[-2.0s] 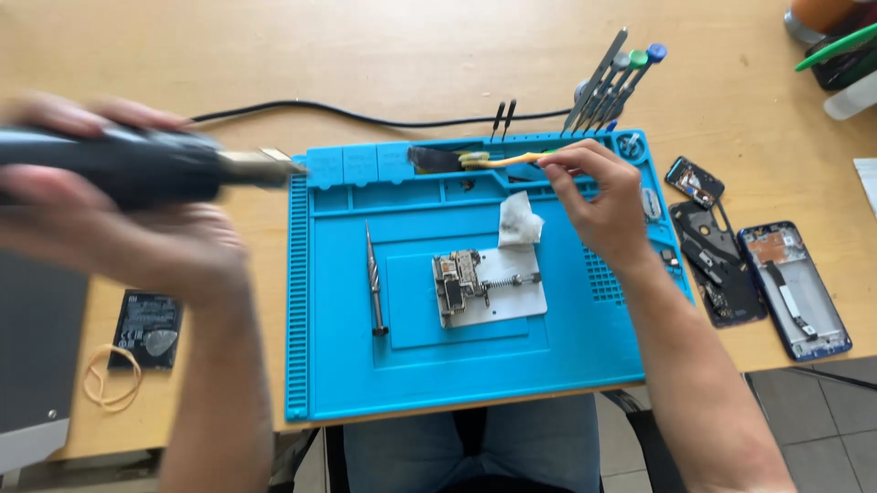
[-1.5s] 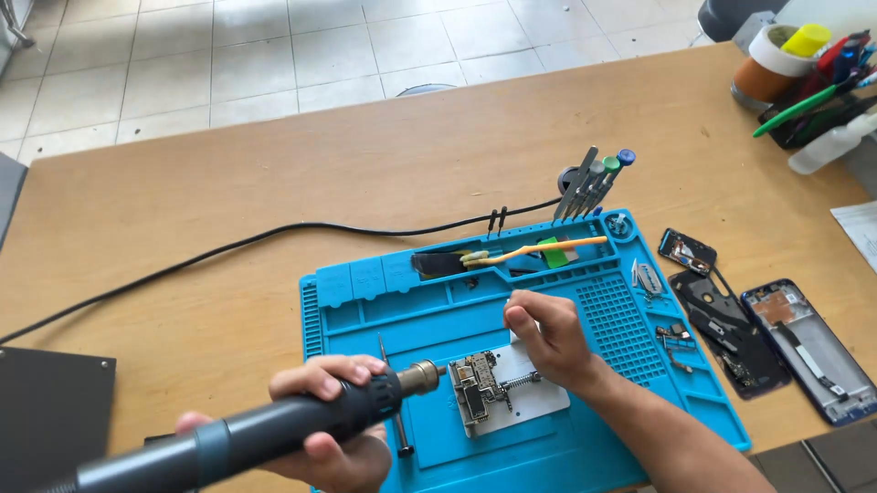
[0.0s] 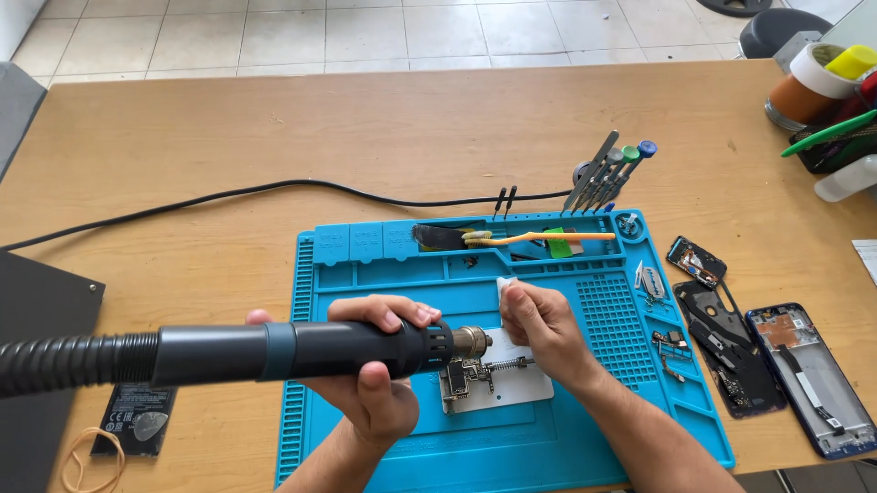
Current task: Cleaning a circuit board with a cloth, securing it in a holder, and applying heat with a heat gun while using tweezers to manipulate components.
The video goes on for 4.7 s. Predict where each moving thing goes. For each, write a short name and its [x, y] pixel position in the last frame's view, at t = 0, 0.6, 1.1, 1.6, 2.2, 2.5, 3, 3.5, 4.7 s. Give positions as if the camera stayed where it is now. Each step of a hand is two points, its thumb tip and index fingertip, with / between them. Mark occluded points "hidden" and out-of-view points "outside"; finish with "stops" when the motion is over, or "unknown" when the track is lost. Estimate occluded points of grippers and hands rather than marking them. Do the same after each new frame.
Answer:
black hot air gun: [315, 351] [297, 351] [298, 359] [303, 365] [275, 333] [284, 322] [318, 307] [316, 360] [297, 361]
left hand: [367, 363]/[257, 322] [351, 364]/[237, 322] [352, 376]/[236, 331] [366, 384]/[249, 338] [342, 337]/[221, 314] [349, 324]/[231, 300] [377, 314]/[264, 283] [375, 378]/[267, 326] [368, 368]/[237, 333]
right hand: [513, 295]/[512, 328] [479, 321]/[516, 344] [538, 297]/[460, 288] [536, 316]/[452, 276] [548, 310]/[460, 274] [590, 285]/[491, 245] [624, 272]/[529, 225] [492, 311]/[510, 322] [505, 301]/[482, 295]

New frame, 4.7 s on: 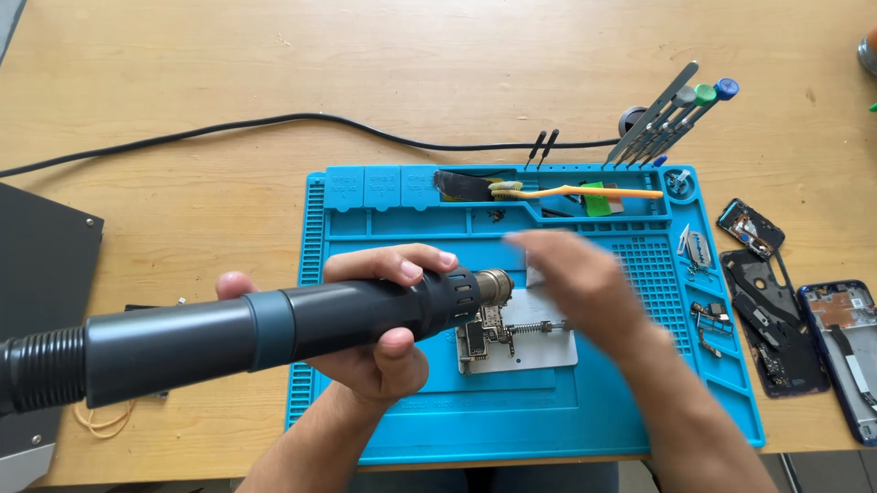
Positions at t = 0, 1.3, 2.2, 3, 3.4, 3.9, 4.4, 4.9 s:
black hot air gun: [308, 322] [342, 347] [315, 353] [272, 249] [304, 257] [353, 283] [334, 302] [325, 298]
long metal tweezers: [651, 114] [651, 114] [651, 114] [645, 112] [664, 93] [669, 195] [594, 250] [580, 253]
left hand: [390, 334]/[238, 286] [420, 370]/[295, 299] [398, 373]/[240, 313] [346, 274]/[239, 212] [371, 277]/[277, 217] [408, 308]/[320, 245] [403, 327]/[413, 282] [399, 318]/[416, 286]
right hand: [538, 261]/[513, 253] [565, 239]/[556, 278] [557, 252]/[553, 294] [646, 83]/[642, 100] [738, 57]/[723, 37] [676, 198]/[668, 186] [596, 253]/[580, 232] [592, 264]/[570, 235]

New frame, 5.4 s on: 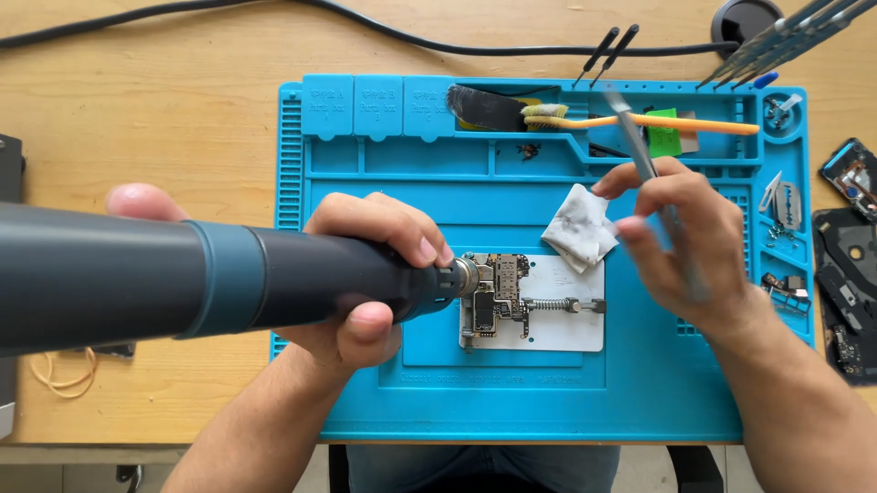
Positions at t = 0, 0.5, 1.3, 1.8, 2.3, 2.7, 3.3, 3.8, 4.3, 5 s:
black hot air gun: [260, 278] [264, 266] [229, 315] [255, 289] [320, 268] [332, 269] [338, 259] [343, 255] [381, 262] [358, 268]
white cleaning cloth: [581, 227] [547, 193] [535, 180] [401, 131] stops
long metal tweezers: [655, 192] [626, 155] [596, 161] [683, 141] [677, 254] [662, 274] [665, 305] [663, 297] stops
left hand: [378, 312]/[406, 251] [357, 301]/[156, 193] [330, 365]/[137, 222] [355, 343]/[163, 203] [433, 331]/[433, 237] [442, 328]/[468, 276] [446, 318]/[467, 268] [449, 320]/[466, 262] [474, 337]/[441, 334] [467, 323]/[485, 277]
right hand: [622, 230]/[631, 210] [595, 209]/[610, 184] [547, 201]/[539, 187] [712, 131]/[633, 36] [619, 260]/[606, 231] [586, 286]/[584, 273] [569, 313]/[561, 299] [574, 305]/[564, 290] stops

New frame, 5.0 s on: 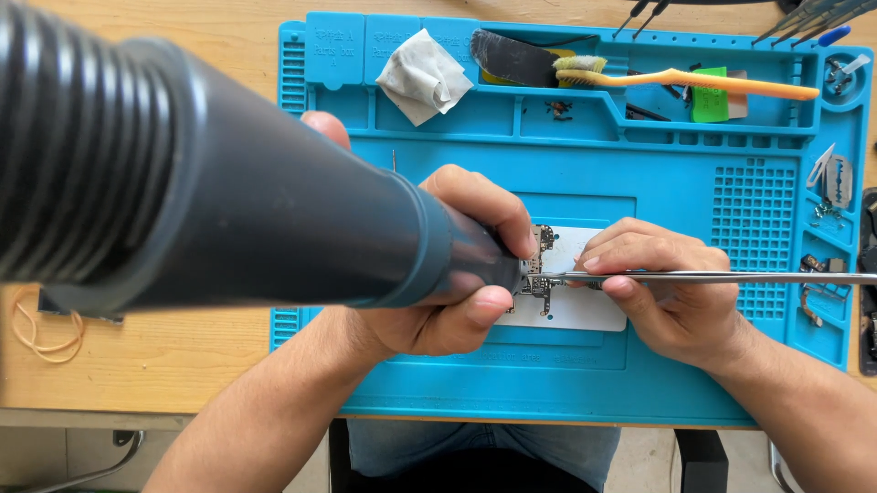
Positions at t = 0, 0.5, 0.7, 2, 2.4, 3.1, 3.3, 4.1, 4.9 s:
black hot air gun: [377, 233] [372, 217] [381, 228] [385, 222] [381, 222] [386, 210] [387, 208] [405, 217] [383, 209]
long metal tweezers: [710, 277] [710, 278] [712, 278] [710, 278] [696, 289] [722, 279] [721, 280] [634, 282] [743, 253]
left hand: [504, 299]/[521, 248] [497, 290]/[507, 245] [503, 302]/[518, 259] [507, 293]/[525, 238] [502, 290]/[517, 238] [518, 294]/[517, 239] [515, 289]/[512, 235] [515, 305]/[485, 314] [511, 282]/[509, 236]
right hand: [610, 282]/[594, 265] [608, 283]/[593, 267] [607, 283]/[594, 267] [605, 282]/[593, 265] [622, 278]/[597, 253] [628, 279]/[590, 263] [626, 279]/[591, 261] [569, 291]/[607, 289] [721, 242]/[671, 178]

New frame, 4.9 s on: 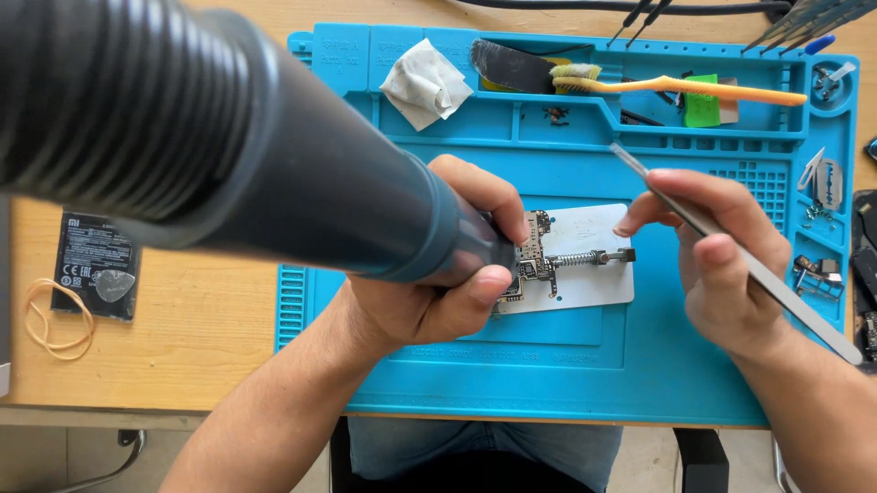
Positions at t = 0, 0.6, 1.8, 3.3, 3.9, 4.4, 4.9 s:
black hot air gun: [386, 205] [385, 187] [397, 195] [407, 198] [393, 190] [408, 202] [401, 202]
long metal tweezers: [733, 251] [712, 267] [697, 270] [702, 258] stops
left hand: [507, 274]/[506, 232] [511, 257]/[475, 167] [514, 266]/[497, 210] [523, 275]/[520, 231] [513, 265]/[504, 210] [520, 278]/[514, 231] [520, 271]/[519, 227]
right hand: [712, 240]/[664, 180] [635, 257]/[603, 228] [604, 255]/[591, 236] [585, 270]/[579, 253] stops

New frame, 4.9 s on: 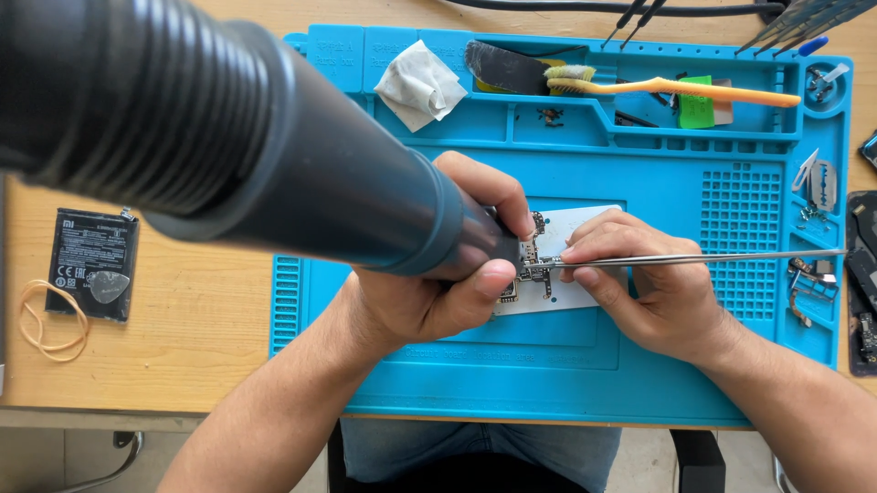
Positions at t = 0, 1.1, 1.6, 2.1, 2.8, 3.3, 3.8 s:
black hot air gun: [392, 203] [407, 196] [387, 188] [391, 194] [395, 197] [378, 186] [407, 196]
long metal tweezers: [689, 259] [683, 265] [683, 265] [682, 266] [693, 252] [700, 251] [711, 247]
left hand: [510, 272]/[510, 228] [514, 275]/[509, 230] [506, 265]/[499, 215] [505, 270]/[499, 227] [512, 276]/[511, 231] [504, 263]/[486, 192] [523, 272]/[519, 219]
right hand: [577, 273]/[567, 256] [573, 276]/[563, 263] [572, 275]/[562, 263] [572, 274]/[560, 261] [580, 273]/[571, 261] [586, 267]/[577, 252] [600, 266]/[579, 252]

